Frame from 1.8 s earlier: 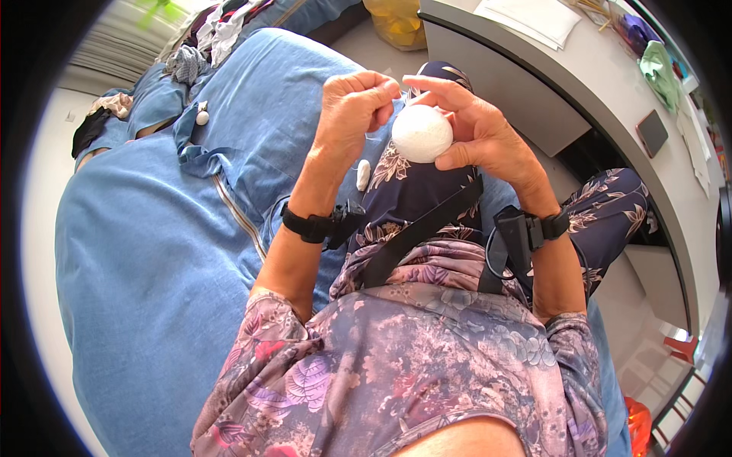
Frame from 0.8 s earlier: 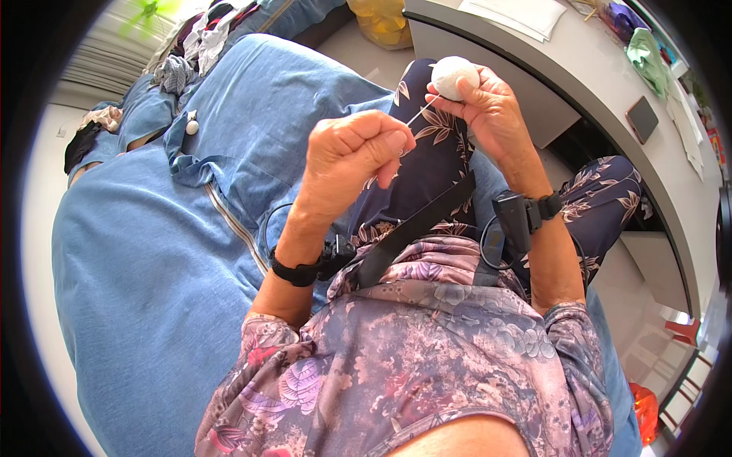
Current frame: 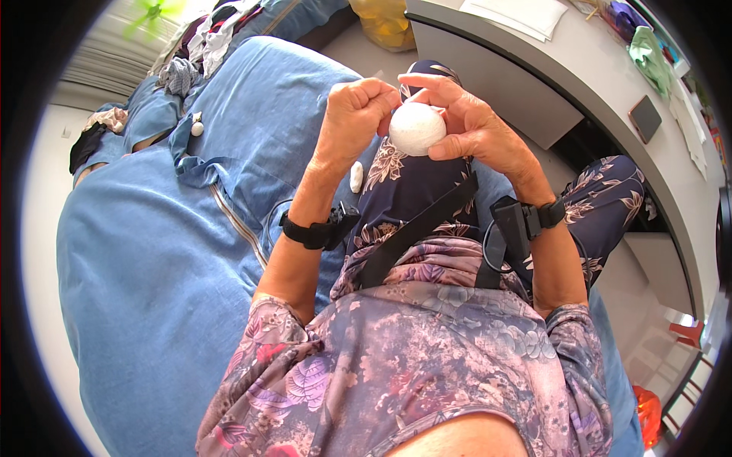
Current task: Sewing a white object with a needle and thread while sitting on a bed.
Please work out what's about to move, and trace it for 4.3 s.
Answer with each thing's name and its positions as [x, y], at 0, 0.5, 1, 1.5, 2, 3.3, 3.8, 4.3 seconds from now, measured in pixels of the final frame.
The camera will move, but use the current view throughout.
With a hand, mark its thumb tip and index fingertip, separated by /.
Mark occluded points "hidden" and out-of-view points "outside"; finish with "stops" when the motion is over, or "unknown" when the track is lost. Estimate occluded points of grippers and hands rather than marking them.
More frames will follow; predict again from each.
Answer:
large white ball of thread: [416, 129] [452, 77] [456, 83] [415, 123] [430, 101] [427, 123] [457, 72] [435, 97]
left hand: [397, 92]/[403, 102] [412, 130]/[416, 141] [416, 149]/[422, 159] [387, 83]/[391, 93] [400, 110]/[406, 120] [395, 95]/[399, 110] [408, 121]/[413, 135] [406, 112]/[411, 127]
right hand: [429, 159]/[403, 93] [475, 78]/[450, 60] [466, 76]/[452, 70] [419, 148]/[401, 91] [452, 115]/[422, 72] [449, 150]/[414, 93] [488, 71]/[451, 55] [430, 116]/[426, 78]

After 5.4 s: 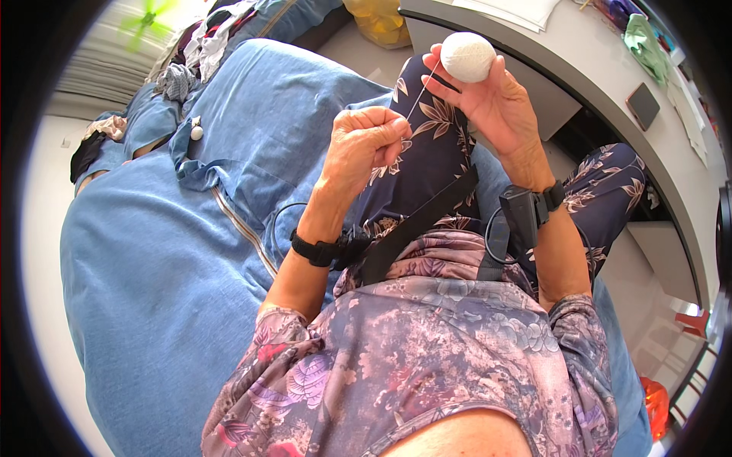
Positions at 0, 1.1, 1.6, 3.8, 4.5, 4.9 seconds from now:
large white ball of thread: [468, 57] [420, 110] [462, 64] [438, 89] [429, 115] [466, 58]
left hand: [404, 119]/[410, 134] [394, 84]/[400, 97] [400, 113]/[407, 130] [405, 99]/[412, 116] [400, 93]/[408, 104] [402, 112]/[408, 126]
right hand: [505, 58]/[449, 44] [438, 141]/[406, 72] [499, 62]/[456, 49] [434, 98]/[433, 70] [449, 139]/[414, 86] [495, 62]/[452, 46]

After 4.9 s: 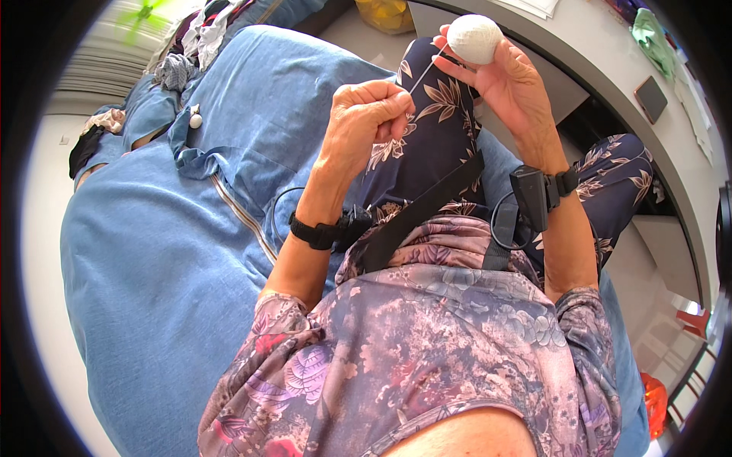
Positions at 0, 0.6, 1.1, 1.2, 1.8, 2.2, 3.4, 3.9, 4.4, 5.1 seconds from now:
large white ball of thread: [474, 40] [431, 92] [437, 99] [446, 76] [469, 44] [449, 62] [469, 47] [462, 68] [455, 81] [522, 33]
left hand: [406, 93]/[413, 108] [393, 60]/[402, 76] [400, 74]/[406, 88] [397, 79]/[405, 94] [422, 119]/[427, 132] [431, 98]/[433, 112] [434, 96]/[436, 109] [446, 74]/[448, 88] [422, 59]/[426, 71] [426, 70]/[429, 87]
right hand: [505, 44]/[459, 27] [433, 117]/[416, 73] [460, 126]/[419, 60] [475, 97]/[427, 49] [503, 43]/[466, 33] [454, 67]/[445, 43] [502, 45]/[463, 34] [460, 88]/[454, 51] [476, 92]/[440, 53] [559, 43]/[510, 20]

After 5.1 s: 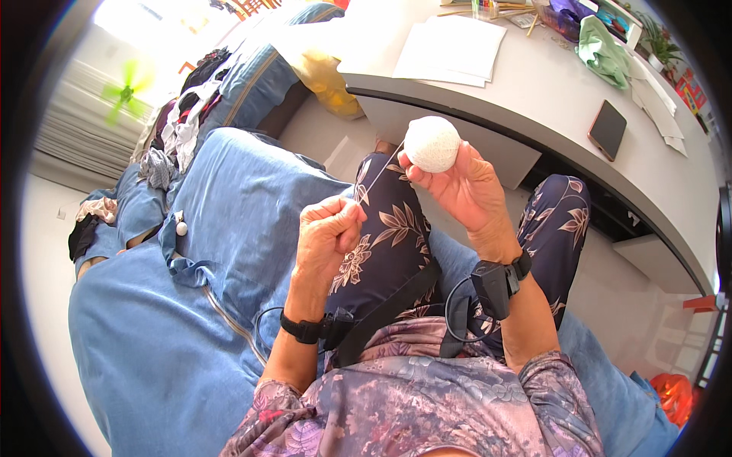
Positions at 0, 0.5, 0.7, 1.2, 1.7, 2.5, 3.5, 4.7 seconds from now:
large white ball of thread: [431, 144] [422, 147] [408, 161] [380, 228] [418, 180] [383, 208] [392, 180] [369, 235]
left hand: [353, 203]/[359, 218] [388, 226]/[392, 239] [385, 225]/[387, 238] [357, 192]/[359, 206] [361, 210]/[366, 224] [340, 191]/[349, 206] [360, 219]/[366, 231] [351, 198]/[355, 211]
right hand: [468, 144]/[420, 130] [447, 145]/[419, 135] [410, 171]/[406, 141] [396, 250]/[366, 187] [454, 186]/[398, 154] [384, 227]/[368, 186] [410, 183]/[386, 161] [382, 253]/[356, 199]

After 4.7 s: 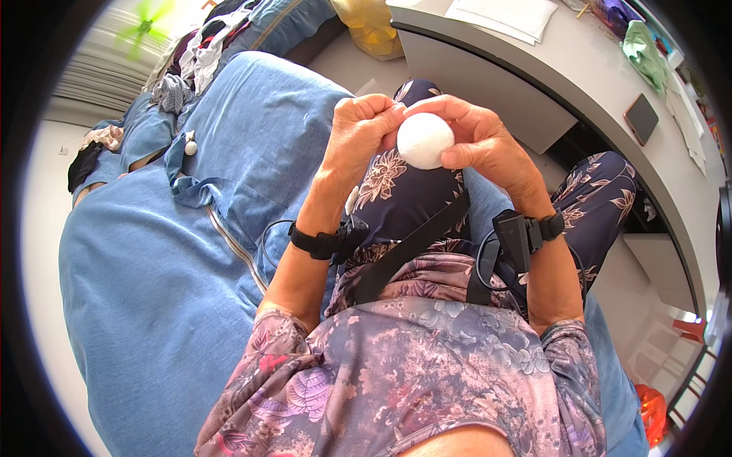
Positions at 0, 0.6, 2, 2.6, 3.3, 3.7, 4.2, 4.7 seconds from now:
large white ball of thread: [426, 141] [472, 81] [454, 90] [440, 109] [437, 117] [477, 82] [438, 110] [431, 136]
left hand: [404, 107]/[406, 121] [416, 143]/[419, 157] [401, 121]/[406, 132] [411, 125]/[415, 139] [404, 115]/[408, 130] [413, 133]/[415, 150] [417, 109]/[421, 127] [406, 101]/[411, 112]
right hand: [440, 160]/[415, 104] [504, 79]/[464, 71] [482, 100]/[448, 67] [438, 128]/[434, 87] [461, 134]/[426, 91] [514, 88]/[463, 65] [436, 127]/[432, 87] [443, 157]/[416, 102]

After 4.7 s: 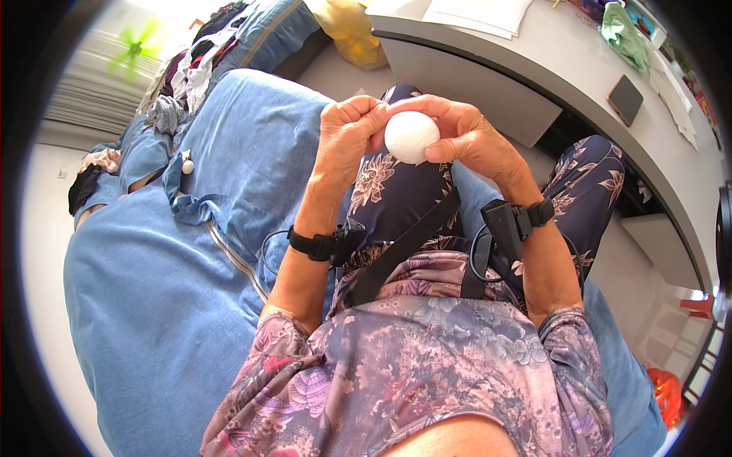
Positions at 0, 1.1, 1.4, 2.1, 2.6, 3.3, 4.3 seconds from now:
large white ball of thread: [412, 137] [452, 84] [425, 99] [409, 156] [438, 130] [460, 77] [408, 142]
left hand: [387, 106]/[393, 117] [413, 157]/[412, 168] [420, 161]/[418, 173] [386, 125]/[387, 140] [368, 121]/[384, 133] [406, 157]/[413, 163] [386, 110]/[392, 115]
right hand: [424, 156]/[396, 107] [490, 78]/[437, 69] [441, 100]/[420, 79] [431, 171]/[392, 118] [477, 128]/[417, 101] [494, 75]/[452, 64] [422, 161]/[394, 111]

